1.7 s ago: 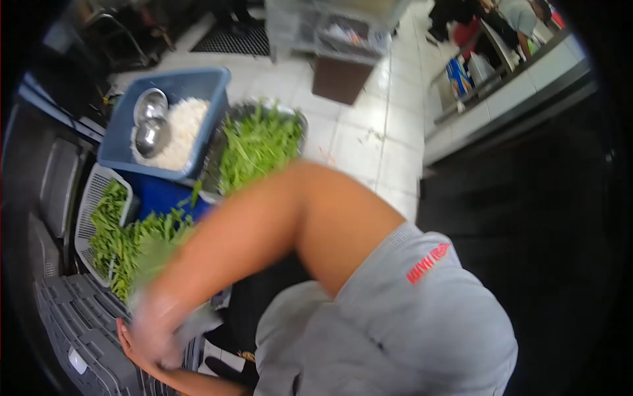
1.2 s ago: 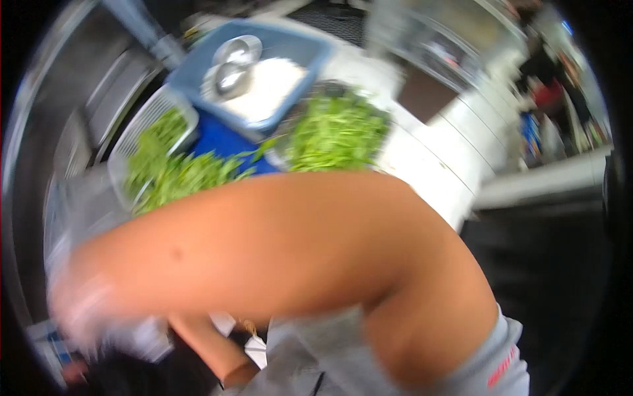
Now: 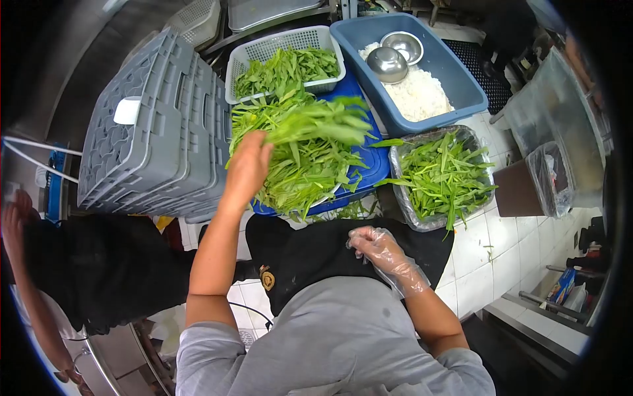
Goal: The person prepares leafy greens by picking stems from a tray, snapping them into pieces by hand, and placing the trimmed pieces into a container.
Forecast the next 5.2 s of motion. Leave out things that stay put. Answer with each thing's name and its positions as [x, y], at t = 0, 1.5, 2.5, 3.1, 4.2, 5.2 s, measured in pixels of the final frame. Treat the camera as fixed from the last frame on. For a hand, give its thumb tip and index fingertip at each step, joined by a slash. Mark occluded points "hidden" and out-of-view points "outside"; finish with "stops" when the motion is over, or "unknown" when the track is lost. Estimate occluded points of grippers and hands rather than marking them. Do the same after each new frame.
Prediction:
bunch of water spinach stems: [309, 124] [285, 145] [278, 145] [282, 150] [296, 150] [301, 153]
left hand: [267, 145]/[262, 134] [283, 165]/[276, 154] [261, 156]/[262, 161] [260, 151]/[262, 156] [287, 156]/[288, 154] [282, 157]/[291, 156]
right hand: [354, 240]/[351, 238] [293, 151]/[294, 144] [300, 127]/[299, 120] [297, 119]/[300, 122] [320, 143]/[321, 139] [341, 82]/[339, 84]

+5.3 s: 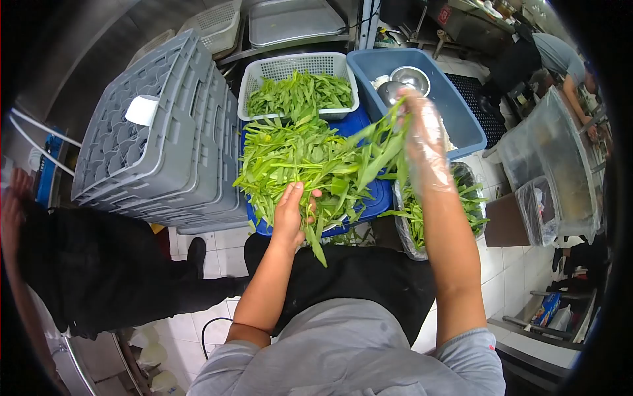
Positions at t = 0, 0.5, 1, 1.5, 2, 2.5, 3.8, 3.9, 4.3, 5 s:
bunch of water spinach stems: [320, 184] [339, 187] [434, 176] [438, 178] hidden hidden hidden hidden hidden hidden
bunch of leafy water spinach tops: [383, 147] [450, 233] [449, 242] [467, 241] [461, 264] [437, 265] [415, 176] [403, 193] [489, 238] [441, 263]
water spinach stem: hidden hidden hidden hidden hidden [310, 163] [353, 184] [383, 189] [457, 191] hidden
left hand: [300, 181]/[308, 182] [316, 171]/[329, 172] [426, 169]/[431, 171] [435, 175]/[436, 180] [409, 200]/[409, 196] [293, 165]/[299, 153] [347, 192]/[347, 196] [377, 198]/[376, 201] [452, 203]/[448, 184] [306, 178]/[304, 173]
right hand: [406, 93]/[399, 95] [488, 198]/[481, 195] [458, 212]/[450, 210] [483, 218]/[483, 209] [496, 236]/[491, 236] [465, 225]/[460, 227] [367, 200]/[364, 194] [388, 207]/[390, 204] [526, 216]/[521, 214] [474, 213]/[463, 214]

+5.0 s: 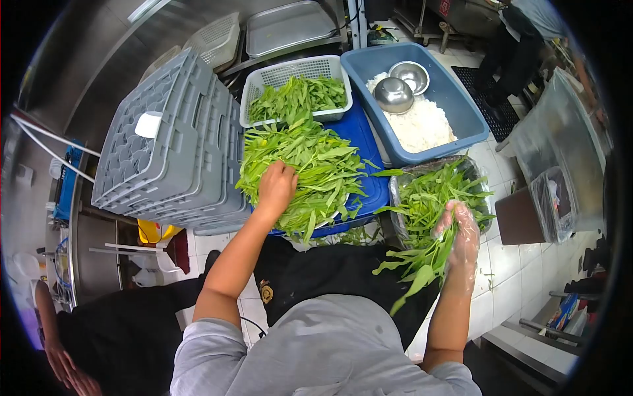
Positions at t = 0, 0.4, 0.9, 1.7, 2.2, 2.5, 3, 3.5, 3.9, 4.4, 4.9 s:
bunch of leafy water spinach tops: [425, 259] [422, 267] [405, 268] [414, 166] [480, 249] [483, 263] [439, 259] [423, 257] [413, 250] [405, 226] [450, 242]
water spinach stem: [297, 163] [289, 139] [290, 127] [347, 185] [439, 184] hidden hidden hidden hidden hidden hidden
water spinach stem: hidden hidden hidden hidden hidden hidden [279, 163] [289, 159] [287, 130] [387, 171] [458, 198]
left hand: [295, 177]/[292, 173] [278, 160]/[274, 152] [280, 160]/[282, 151] [340, 195]/[339, 190] [440, 208]/[441, 189] [301, 174]/[308, 165] [271, 172]/[273, 168] [270, 160]/[270, 158] [235, 122]/[239, 118] [353, 153]/[352, 155] [450, 200]/[450, 199]
right hand: [461, 205]/[449, 207] [456, 219]/[445, 221] [433, 214]/[421, 217] [357, 195]/[364, 195] [510, 200]/[502, 199] [512, 229]/[505, 226] [462, 213]/[455, 214] [444, 215]/[437, 216] [436, 212]/[428, 215] [398, 185]/[399, 172] [475, 201]/[470, 200]

